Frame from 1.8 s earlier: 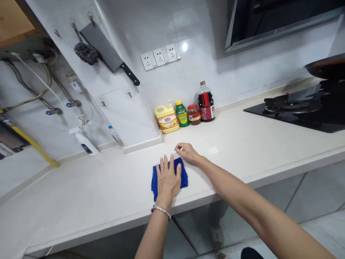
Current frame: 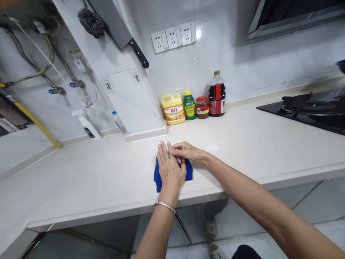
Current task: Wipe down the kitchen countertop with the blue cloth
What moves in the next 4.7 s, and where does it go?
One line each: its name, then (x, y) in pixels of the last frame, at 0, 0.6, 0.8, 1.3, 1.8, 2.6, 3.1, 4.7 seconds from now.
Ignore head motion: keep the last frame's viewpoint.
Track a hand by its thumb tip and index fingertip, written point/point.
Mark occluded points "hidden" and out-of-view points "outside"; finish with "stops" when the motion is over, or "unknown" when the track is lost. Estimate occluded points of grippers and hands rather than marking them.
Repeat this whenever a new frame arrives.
blue cloth: (173, 172) (173, 170) (169, 172) (128, 181) (140, 182) (142, 185) (104, 190) (127, 178)
left hand: (179, 160)/(168, 143) (187, 162)/(178, 153) (184, 168)/(178, 156) (142, 176)/(140, 165) (156, 177)/(149, 165) (157, 180)/(154, 166) (117, 185)/(119, 173) (146, 169)/(141, 161)
right hand: (167, 153)/(173, 158) (184, 144)/(182, 148) (186, 145)/(183, 150) stops

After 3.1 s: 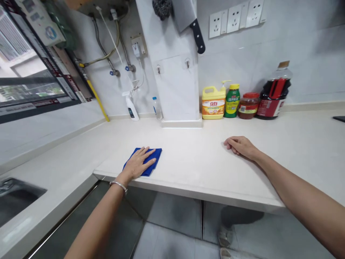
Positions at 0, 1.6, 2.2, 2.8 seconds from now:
blue cloth: (143, 161) (163, 157) (224, 156) (224, 156)
left hand: (155, 160)/(154, 151) (180, 154)/(175, 146) (241, 154)/(229, 144) (164, 159)/(159, 152)
right hand: (226, 142)/(224, 146) (226, 140)/(222, 144) (231, 130)/(227, 132) (209, 151)/(205, 144)

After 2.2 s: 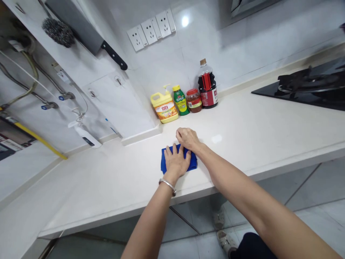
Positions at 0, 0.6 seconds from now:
left hand: (189, 151)/(182, 145) (124, 185)/(121, 178)
right hand: (177, 133)/(176, 135) (163, 159)/(161, 152)

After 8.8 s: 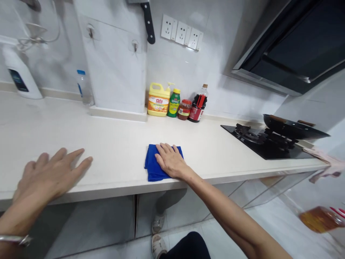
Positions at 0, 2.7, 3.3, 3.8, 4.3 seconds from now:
blue cloth: (163, 162) (207, 160) (228, 156) (223, 157) (181, 159)
right hand: (155, 156)/(156, 146) (204, 160)/(194, 150) (226, 153)/(219, 146) (217, 154)/(213, 147) (173, 158)/(173, 147)

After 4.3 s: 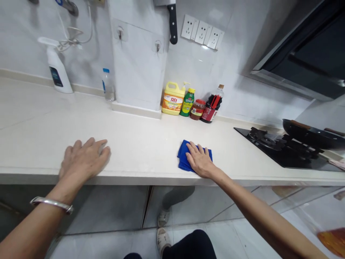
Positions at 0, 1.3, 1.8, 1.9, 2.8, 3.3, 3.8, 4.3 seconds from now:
blue cloth: (194, 157) (131, 152) (138, 143) (140, 142) (173, 136) (192, 138) (194, 139) (195, 140)
right hand: (187, 154)/(187, 145) (119, 149)/(125, 138) (127, 141)/(130, 132) (129, 139)/(131, 131) (166, 132)/(167, 127) (186, 134)/(187, 130) (188, 135)/(190, 131) (189, 136)/(191, 132)

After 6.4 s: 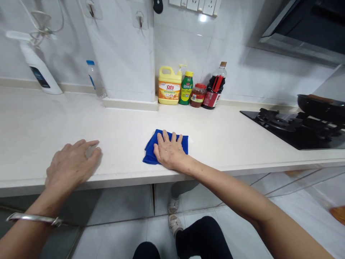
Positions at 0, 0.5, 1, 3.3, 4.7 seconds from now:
blue cloth: (165, 147) (157, 139) (162, 130) (184, 150) (108, 146)
right hand: (154, 146)/(159, 134) (146, 137)/(148, 128) (152, 127)/(153, 120) (175, 146)/(175, 134) (237, 145)/(229, 144)

